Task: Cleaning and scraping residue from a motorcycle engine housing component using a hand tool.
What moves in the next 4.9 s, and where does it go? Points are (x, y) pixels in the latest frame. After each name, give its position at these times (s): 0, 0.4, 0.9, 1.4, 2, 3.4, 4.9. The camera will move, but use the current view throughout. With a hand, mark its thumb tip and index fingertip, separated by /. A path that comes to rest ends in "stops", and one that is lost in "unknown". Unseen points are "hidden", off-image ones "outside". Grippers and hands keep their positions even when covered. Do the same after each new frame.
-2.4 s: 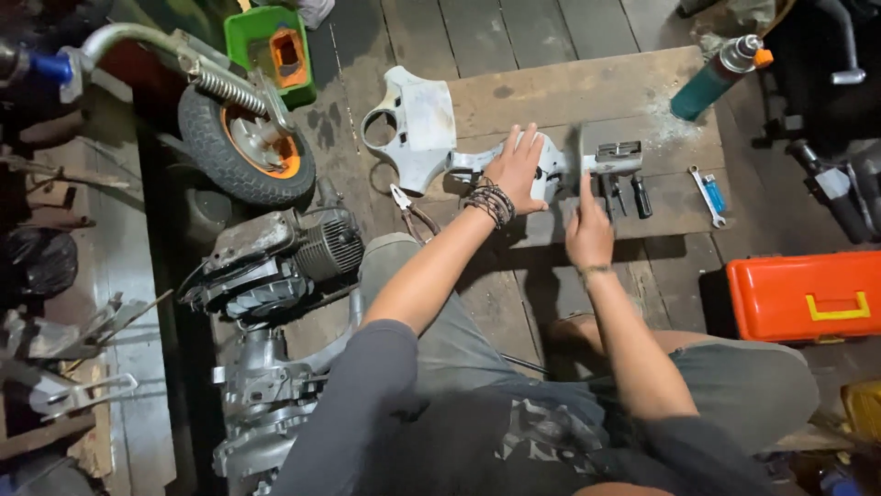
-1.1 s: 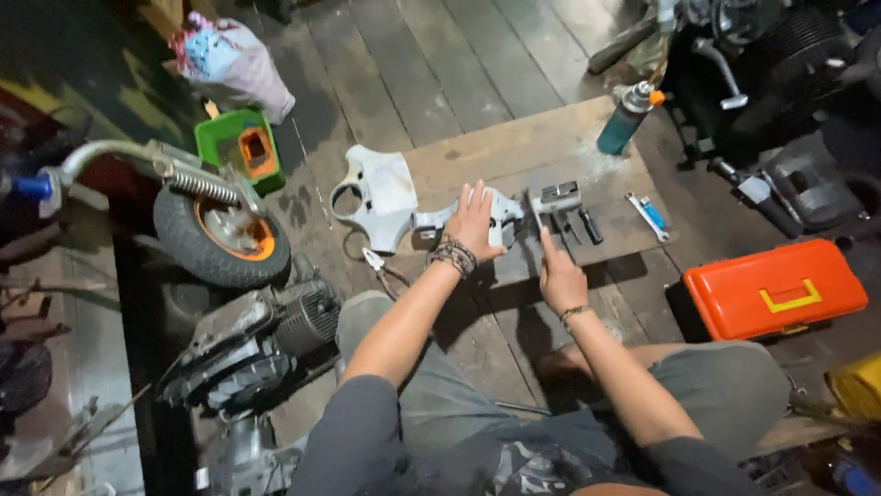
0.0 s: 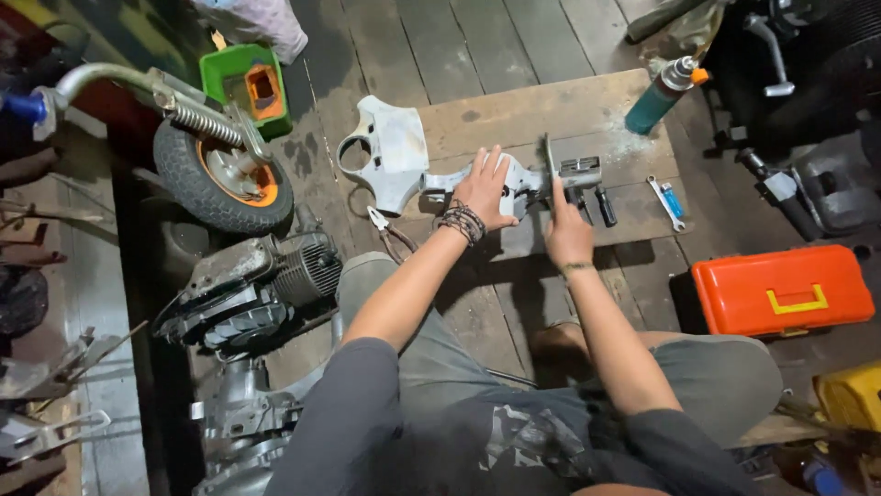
right hand: (555, 219)/(556, 178) (566, 211)/(567, 171) (573, 210)/(572, 174) (565, 213)/(573, 178) (566, 219)/(569, 183) (543, 220)/(546, 185) (564, 223)/(565, 184)

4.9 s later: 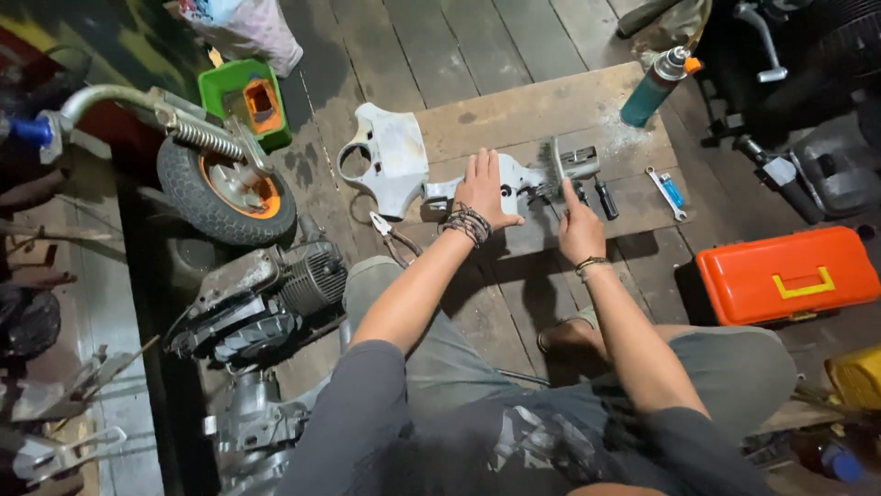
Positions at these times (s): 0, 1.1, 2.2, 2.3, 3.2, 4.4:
wire brush with a grey handle: (560, 172) (537, 177) (560, 170) (549, 163) (549, 169) (562, 175)
right hand: (566, 216)/(565, 178) (540, 216)/(541, 180) (564, 210)/(563, 174) (550, 207)/(552, 171) (551, 212)/(552, 176) (563, 216)/(565, 179)

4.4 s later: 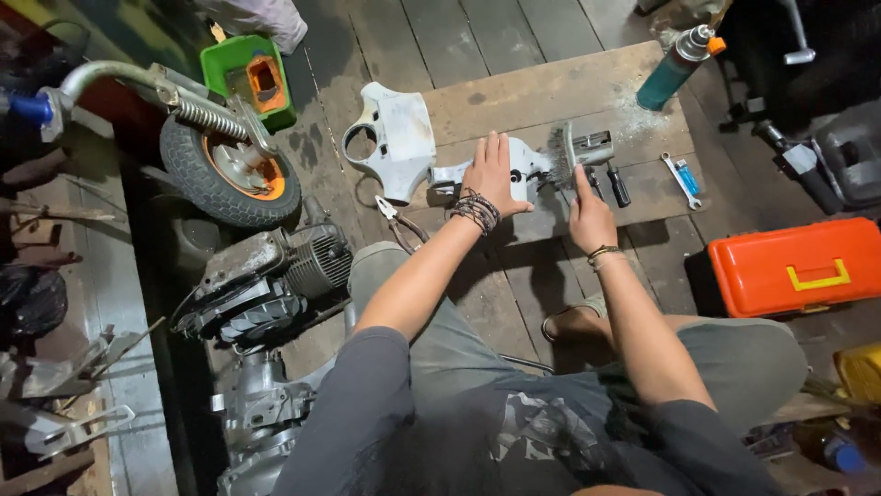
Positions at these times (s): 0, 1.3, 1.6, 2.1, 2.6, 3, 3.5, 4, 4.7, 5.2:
wire brush with a grey handle: (573, 160) (559, 147) (574, 153) (571, 152) (573, 157) (574, 158) (553, 150) (566, 157) (551, 151) (549, 148)
right hand: (573, 202)/(577, 164) (560, 193)/(562, 154) (574, 194)/(577, 155) (569, 194)/(575, 156) (572, 199)/(576, 161) (571, 201)/(575, 161) (551, 193)/(554, 156) (564, 199)/(568, 161) (552, 196)/(555, 157) (552, 194)/(554, 155)

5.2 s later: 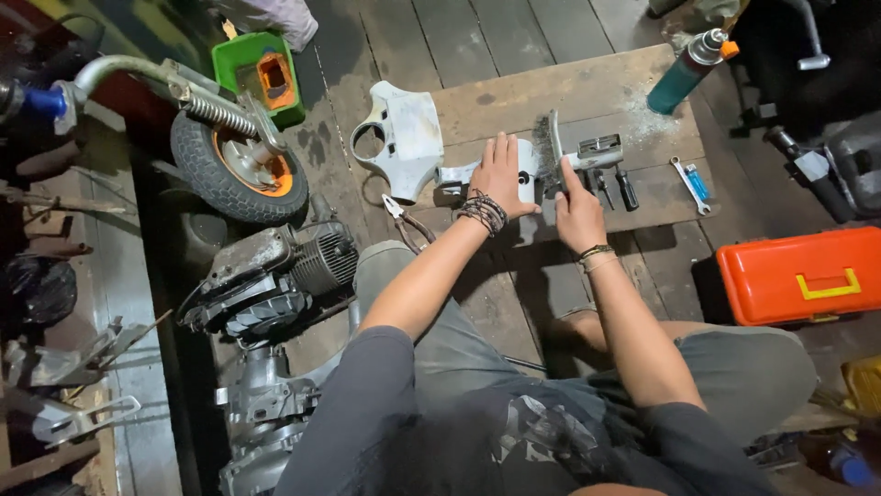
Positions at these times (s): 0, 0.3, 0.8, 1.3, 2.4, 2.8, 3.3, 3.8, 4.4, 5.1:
wire brush with a grey handle: (559, 150) (578, 156) (571, 149) (563, 146) (582, 160) (565, 157) (570, 155) (584, 158) (573, 146) (573, 156)
right hand: (561, 196)/(564, 157) (579, 198)/(581, 159) (573, 193)/(574, 155) (561, 193)/(566, 154) (584, 202)/(584, 162) (570, 199)/(567, 161) (570, 196)/(567, 158) (592, 190)/(589, 161) (586, 177)/(579, 146) (572, 201)/(573, 158)

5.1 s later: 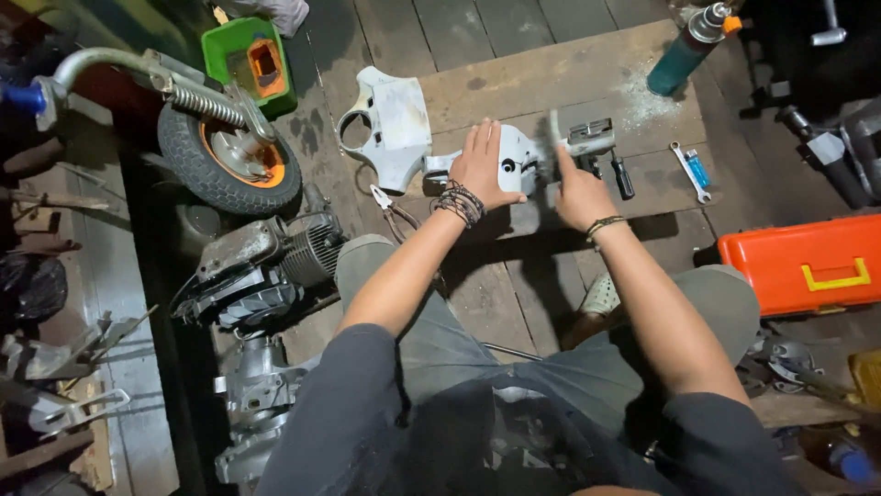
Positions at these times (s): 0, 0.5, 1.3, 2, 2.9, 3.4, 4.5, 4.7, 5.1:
wire brush with a grey handle: (559, 145) (570, 140) (562, 140) (546, 137) (543, 135) (564, 136) (553, 130) (559, 141) (555, 144)
right hand: (557, 191)/(559, 146) (573, 188)/(574, 145) (559, 182)/(565, 143) (547, 182)/(549, 144) (543, 178)/(545, 139) (561, 173)/(568, 138) (548, 177)/(556, 137) (554, 180)/(560, 143) (553, 183)/(555, 146)

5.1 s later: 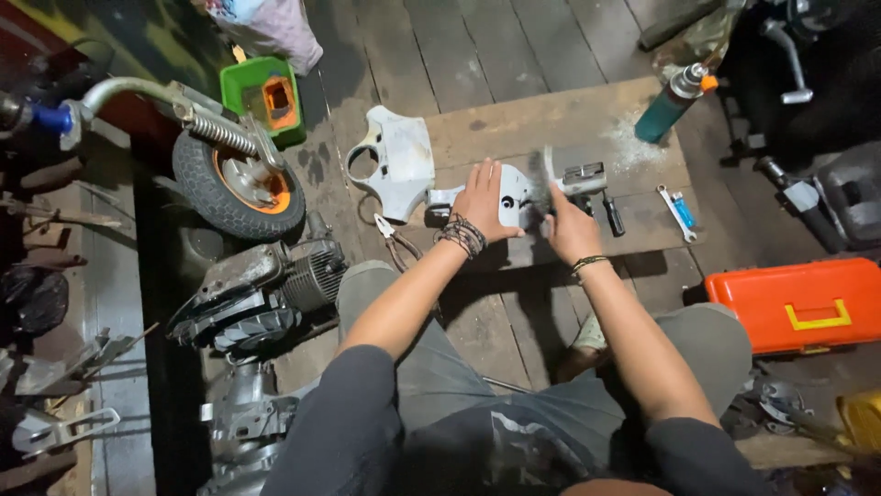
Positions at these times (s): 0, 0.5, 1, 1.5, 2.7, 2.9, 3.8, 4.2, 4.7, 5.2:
right hand: (550, 217)/(553, 183) (561, 213)/(567, 179) (556, 214)/(562, 178) (546, 214)/(550, 179) (548, 210)/(550, 177) (555, 203)/(562, 172) (561, 208)/(567, 176) (561, 207)/(568, 174) (544, 213)/(544, 177) (537, 216)/(539, 181)

